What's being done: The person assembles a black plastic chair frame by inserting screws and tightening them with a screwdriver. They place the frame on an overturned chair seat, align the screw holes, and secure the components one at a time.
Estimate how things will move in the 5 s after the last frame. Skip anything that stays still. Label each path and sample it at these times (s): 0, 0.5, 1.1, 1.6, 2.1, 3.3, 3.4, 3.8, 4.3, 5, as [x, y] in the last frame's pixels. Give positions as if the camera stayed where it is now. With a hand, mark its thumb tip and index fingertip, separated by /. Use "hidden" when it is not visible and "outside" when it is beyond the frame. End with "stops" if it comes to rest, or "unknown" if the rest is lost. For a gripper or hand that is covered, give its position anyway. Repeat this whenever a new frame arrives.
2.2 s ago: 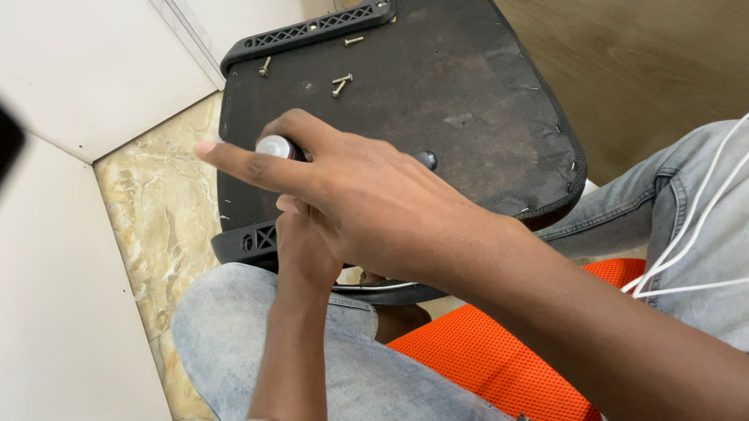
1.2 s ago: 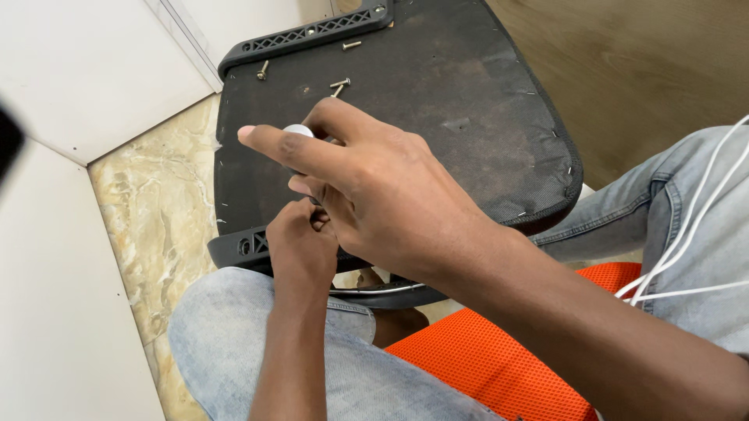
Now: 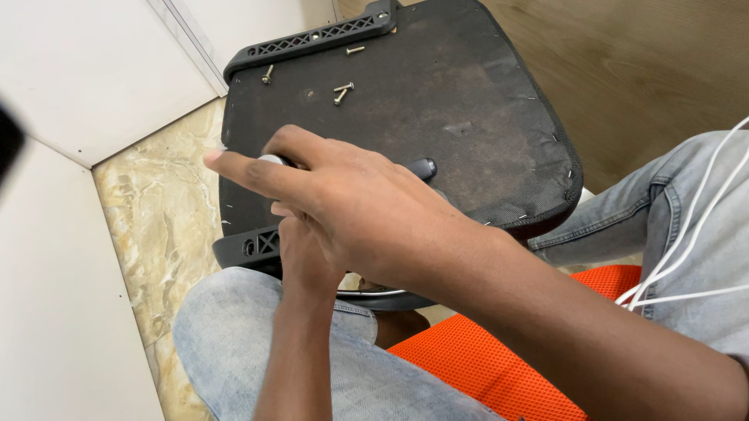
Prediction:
red and black screwdriver: [283, 175] [289, 168] [284, 180] [280, 189] [294, 177] [289, 182] [290, 182] [286, 172] [278, 188] [310, 161]
left hand: [359, 198]/[345, 186] [347, 203]/[341, 204] [353, 196]/[334, 183] [356, 199]/[340, 185] [360, 193]/[350, 185] [350, 197]/[336, 187] [350, 194]/[339, 185] [347, 188]/[336, 176] [321, 180]/[324, 166] [329, 191]/[326, 178]
right hand: [295, 204]/[222, 150] [289, 192]/[225, 127] [280, 193]/[232, 106] [310, 230]/[223, 177] [307, 218]/[209, 128] [311, 215]/[220, 164] [290, 219]/[214, 155] [291, 221]/[200, 149] [273, 203]/[234, 166] [316, 182]/[250, 151]

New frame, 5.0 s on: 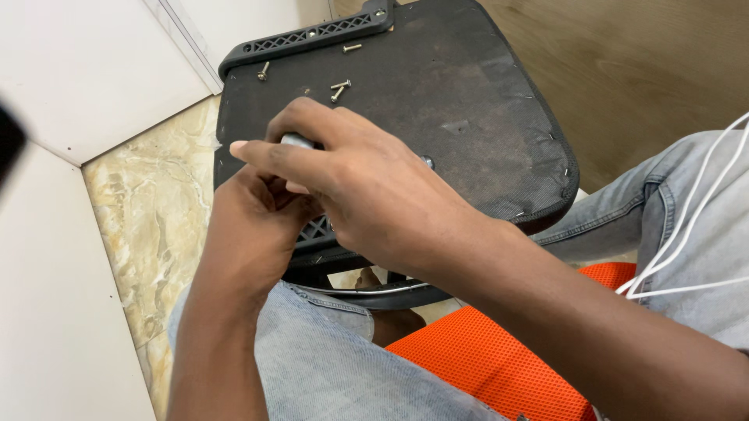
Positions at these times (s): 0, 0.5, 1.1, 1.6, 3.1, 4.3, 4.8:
red and black screwdriver: [304, 161] [290, 179] [291, 174] [292, 178] [297, 171] [289, 179] [284, 180]
left hand: [325, 191]/[322, 178] [319, 197]/[319, 187] [320, 198]/[315, 171] [317, 195]/[305, 171] [319, 195]/[308, 162] [311, 195]/[306, 163] [315, 198]/[310, 169]
right hand: [311, 183]/[242, 151] [290, 193]/[236, 140] [326, 184]/[237, 136] [313, 186]/[241, 135] [299, 187]/[237, 144] [307, 189]/[251, 145] [314, 194]/[218, 155]

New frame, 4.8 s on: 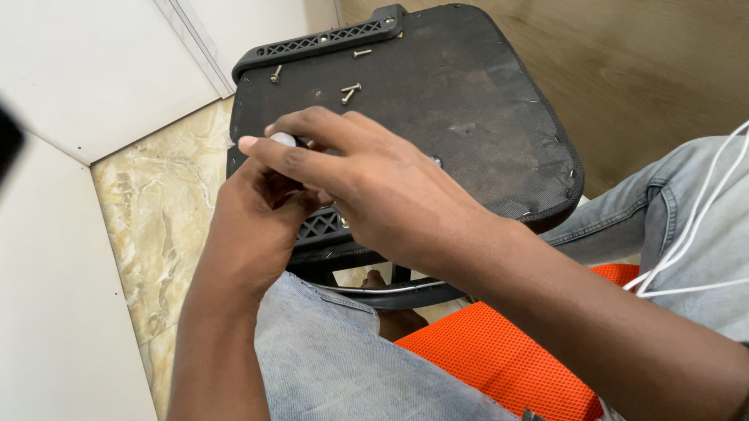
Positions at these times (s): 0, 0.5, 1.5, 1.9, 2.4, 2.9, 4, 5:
red and black screwdriver: [300, 161] [312, 172] [346, 142] [337, 155] [305, 160] [338, 127] [346, 137] [325, 168]
left hand: [324, 185]/[320, 159] [342, 224]/[336, 202] [333, 227]/[332, 219] [341, 221]/[337, 219] [339, 220]/[332, 220] [340, 214]/[331, 225] [334, 219]/[336, 214] [349, 224]/[337, 216]
right hand: [326, 178]/[240, 134] [325, 174]/[270, 120] [344, 141]/[324, 77] [337, 156]/[307, 94] [306, 175]/[263, 109] [337, 118]/[299, 61] [352, 123]/[310, 78] [341, 159]/[280, 121]

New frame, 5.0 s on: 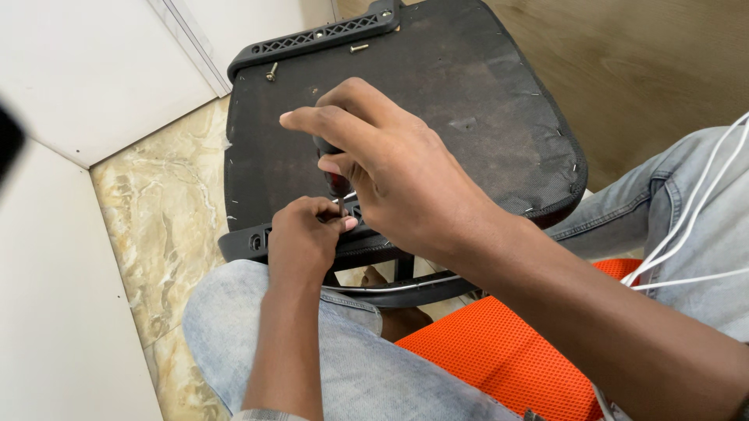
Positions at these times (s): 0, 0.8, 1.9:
red and black screwdriver: [335, 166] [323, 166] [311, 152]
left hand: [356, 222]/[343, 215] [352, 221]/[347, 221] [352, 206]/[344, 212]
right hand: [351, 157]/[289, 119] [337, 169]/[277, 129] [335, 190]/[238, 107]

